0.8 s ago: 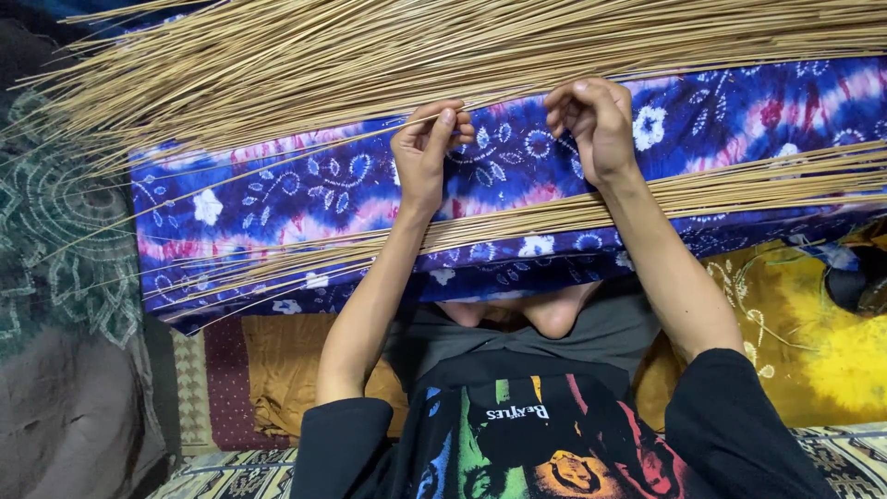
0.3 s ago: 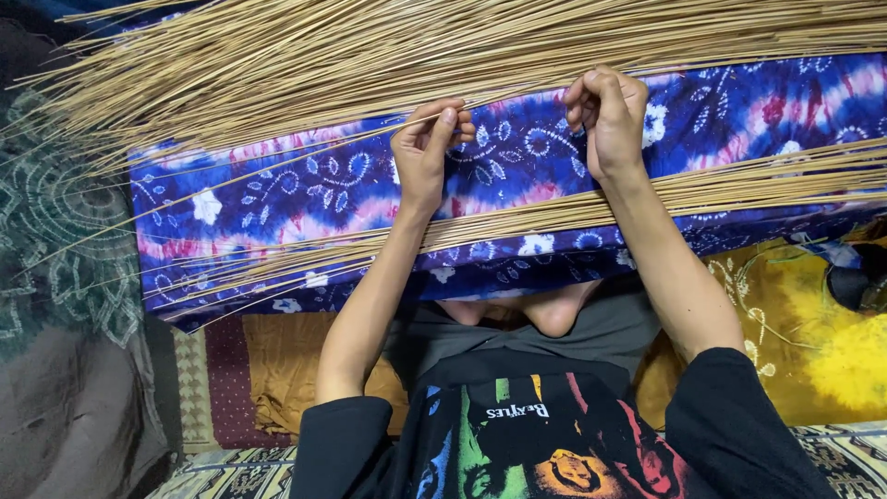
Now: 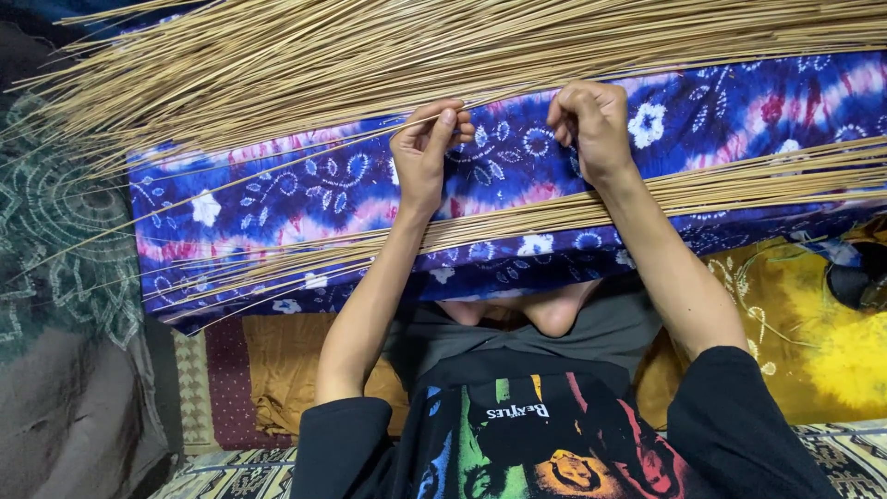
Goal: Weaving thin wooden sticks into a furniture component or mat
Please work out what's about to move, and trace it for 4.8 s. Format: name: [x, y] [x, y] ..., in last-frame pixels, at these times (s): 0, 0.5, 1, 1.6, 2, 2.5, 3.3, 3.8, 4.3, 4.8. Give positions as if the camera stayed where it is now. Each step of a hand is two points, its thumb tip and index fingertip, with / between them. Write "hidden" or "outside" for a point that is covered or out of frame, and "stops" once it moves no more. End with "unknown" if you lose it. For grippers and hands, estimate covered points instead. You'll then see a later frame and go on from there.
right hand: [564, 98]/[553, 119] [564, 90]/[545, 98] [532, 123]/[523, 102] [559, 85]/[548, 95] [534, 119]/[531, 130] [540, 101]/[536, 102] [539, 103]/[527, 122] [534, 106]/[516, 89] [560, 87]/[545, 84] [555, 90]/[543, 83]

